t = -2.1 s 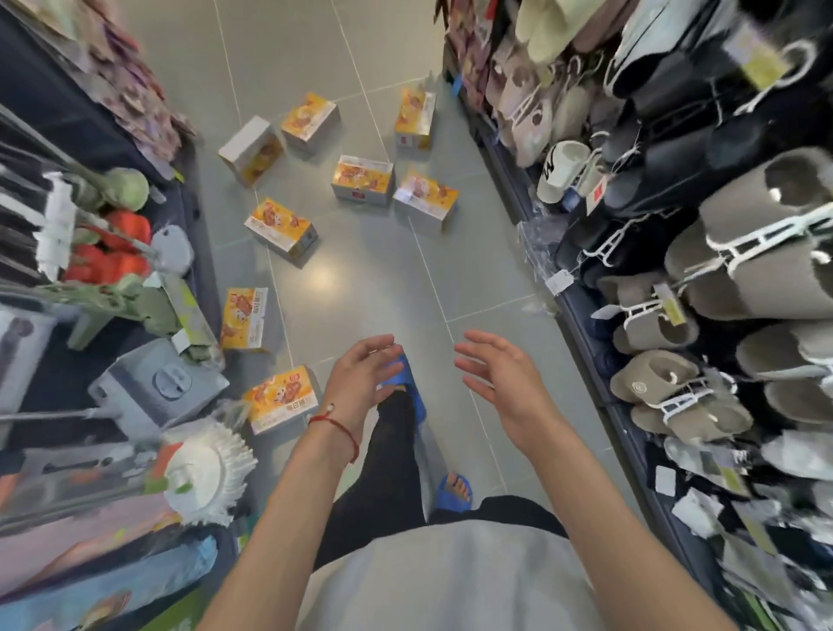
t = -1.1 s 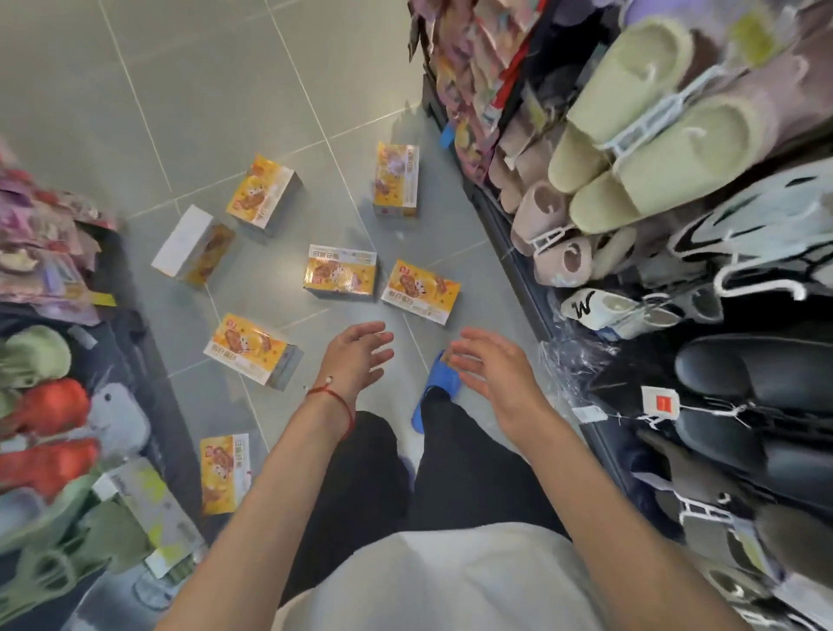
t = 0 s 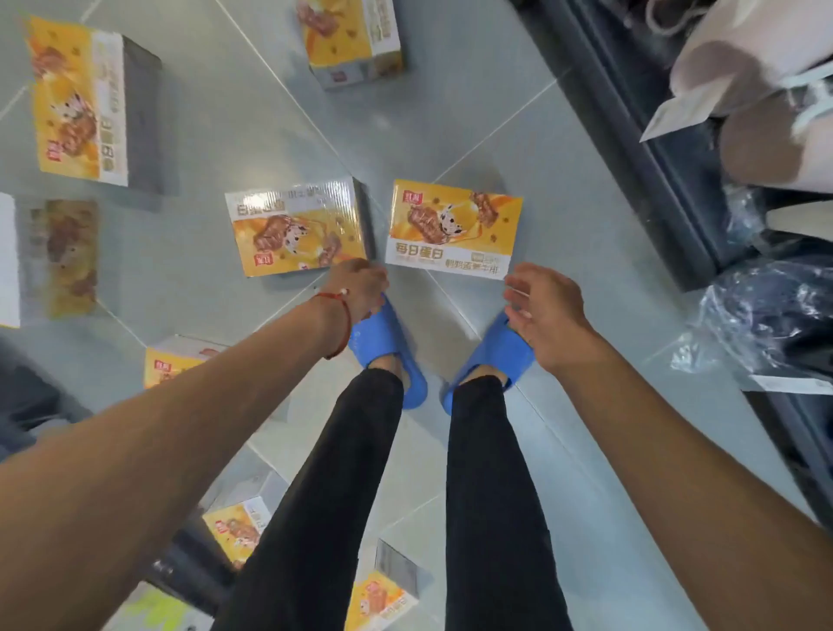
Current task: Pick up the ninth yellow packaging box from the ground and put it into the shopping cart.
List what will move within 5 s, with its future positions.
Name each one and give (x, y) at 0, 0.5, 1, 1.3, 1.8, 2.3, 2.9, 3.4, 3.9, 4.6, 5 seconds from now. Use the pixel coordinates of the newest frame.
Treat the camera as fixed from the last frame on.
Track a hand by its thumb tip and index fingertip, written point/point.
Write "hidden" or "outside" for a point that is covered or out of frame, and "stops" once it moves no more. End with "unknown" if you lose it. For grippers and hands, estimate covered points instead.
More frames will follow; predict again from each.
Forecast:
yellow and white snack box: (453, 230) (454, 229) (449, 238) (445, 260) (577, 387) hidden hidden outside outside outside outside
left hand: (379, 285)/(387, 283) (425, 221)/(396, 219) (433, 229)/(399, 219) (422, 229)/(378, 233) unknown
right hand: (517, 272)/(511, 269) (496, 229)/(508, 239) (475, 229)/(496, 235) (491, 219)/(518, 248) outside/(744, 377) unknown

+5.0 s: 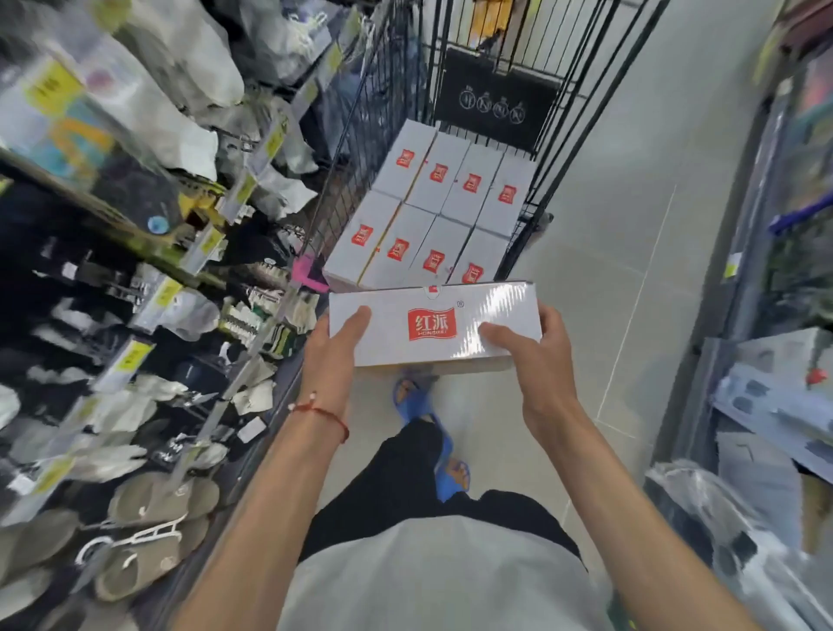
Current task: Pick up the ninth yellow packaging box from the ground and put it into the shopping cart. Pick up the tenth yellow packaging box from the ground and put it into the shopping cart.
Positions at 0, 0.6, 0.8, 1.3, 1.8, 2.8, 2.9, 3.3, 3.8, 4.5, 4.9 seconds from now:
yellow and white snack box: (433, 327) (430, 204) (428, 185) (413, 160) (399, 158) (399, 140) (399, 140) (399, 140) (399, 140) hidden hidden
left hand: (367, 311)/(367, 303) (375, 165)/(373, 167) (387, 135)/(373, 157) (407, 137)/(379, 142) (398, 136)/(373, 145) (410, 167)/(396, 174) (411, 180)/(400, 180) (436, 317)/(419, 309) outside outside outside
right hand: (485, 328)/(517, 299) (464, 150)/(484, 125) (462, 121)/(466, 94) (441, 91)/(441, 70) (421, 90)/(419, 71) (443, 139)/(441, 130) (446, 155)/(437, 146) (458, 256)/(442, 253) (465, 589)/(441, 584) outside outside

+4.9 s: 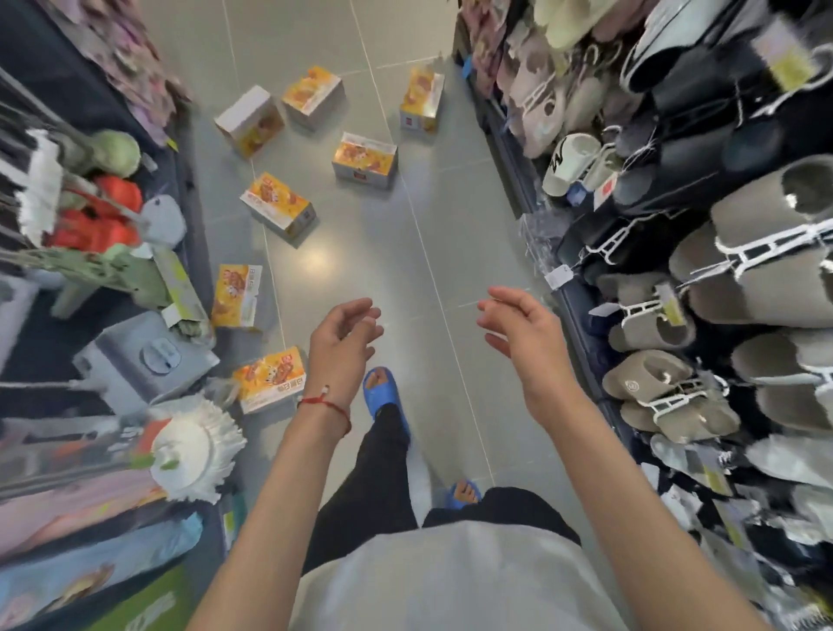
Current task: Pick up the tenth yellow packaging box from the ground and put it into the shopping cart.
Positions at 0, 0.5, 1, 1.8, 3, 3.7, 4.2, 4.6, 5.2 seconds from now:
yellow and white snack box: (364, 160) (364, 160) (364, 160) (364, 160) (367, 158) (365, 67) outside outside outside
left hand: (366, 322)/(372, 304) (305, 138)/(314, 129) (313, 25)/(318, 28) (322, 48)/(325, 45) (349, 148)/(348, 153) (337, 48)/(338, 60) outside outside outside
right hand: (488, 310)/(486, 294) (417, 136)/(418, 130) (394, 11)/(391, 14) (369, 49)/(371, 50) (374, 161)/(380, 162) (379, 54)/(399, 59) outside outside outside

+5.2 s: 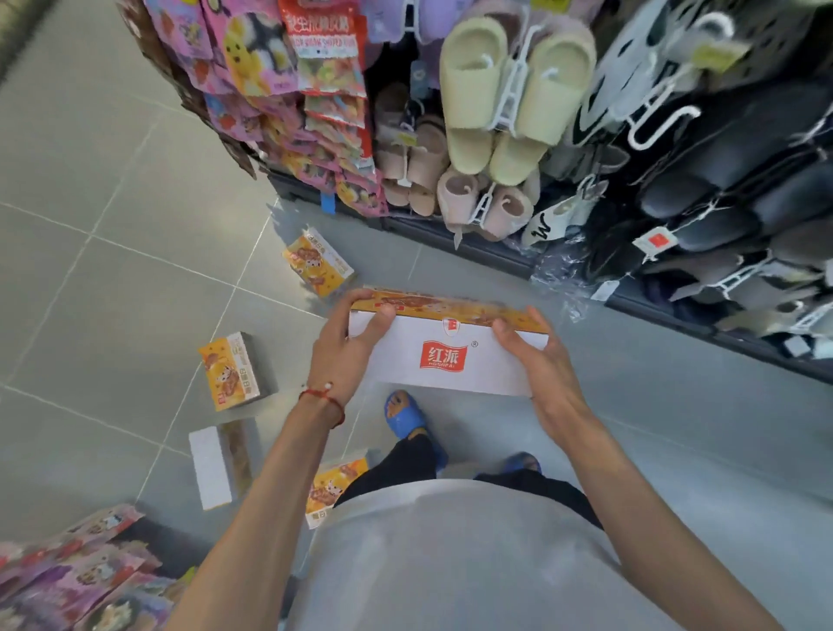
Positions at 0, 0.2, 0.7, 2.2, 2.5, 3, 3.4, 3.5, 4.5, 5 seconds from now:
yellow and white snack box: (445, 345) (521, 377) (777, 521) outside outside outside outside outside outside outside
left hand: (389, 305)/(381, 294) (481, 324)/(465, 316) (809, 459)/(762, 428) outside outside outside outside outside outside outside
right hand: (489, 326)/(517, 303) (571, 369)/(594, 349) outside outside outside outside outside outside outside outside

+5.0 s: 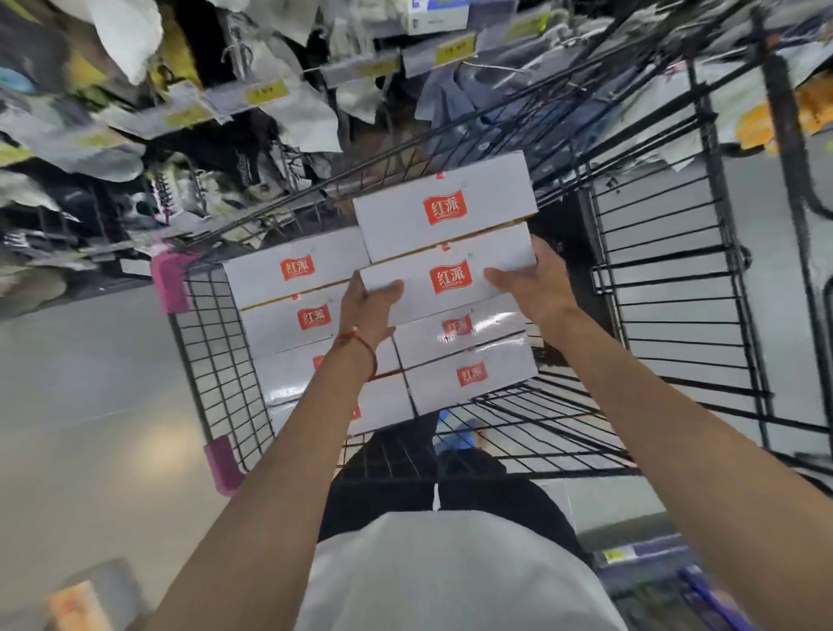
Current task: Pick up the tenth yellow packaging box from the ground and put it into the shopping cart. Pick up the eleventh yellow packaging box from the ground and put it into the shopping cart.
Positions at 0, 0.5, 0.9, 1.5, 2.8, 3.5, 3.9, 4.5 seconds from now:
yellow and white snack box: (449, 275) (458, 270) (451, 245) stops
left hand: (403, 285)/(389, 272) (400, 286)/(375, 264) (399, 357)/(380, 332) outside/(359, 629) outside outside outside outside
right hand: (487, 274)/(509, 244) (499, 284)/(522, 248) (508, 341)/(510, 315) (433, 560)/(417, 534) outside outside outside outside

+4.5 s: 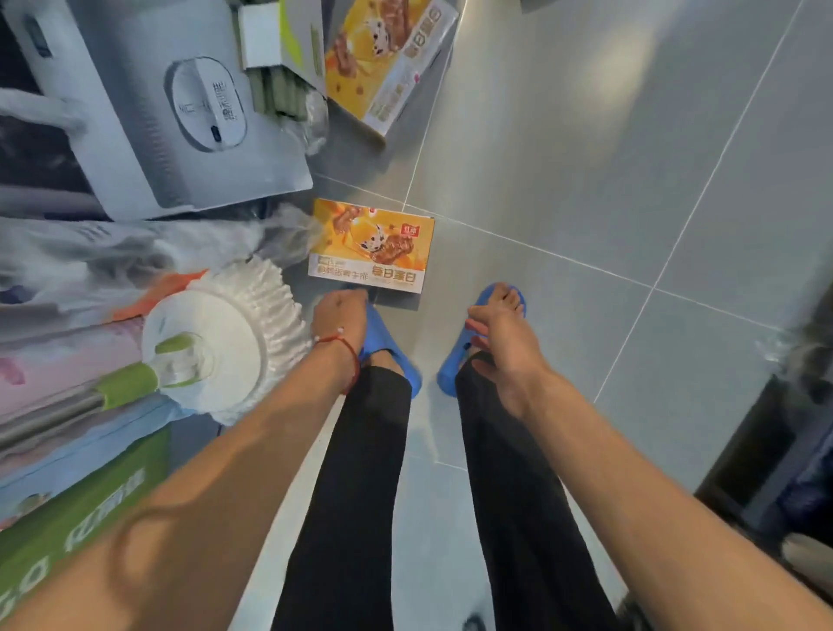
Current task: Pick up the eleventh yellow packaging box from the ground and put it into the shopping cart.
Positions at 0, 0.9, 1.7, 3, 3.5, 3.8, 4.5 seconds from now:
yellow and white snack box: (371, 246) (369, 248) (464, 267) hidden outside outside outside
left hand: (365, 299)/(368, 306) (333, 192)/(317, 230) (405, 229)/(403, 243) unknown
right hand: (471, 311)/(466, 311) (414, 205)/(399, 242) (539, 268)/(543, 259) unknown

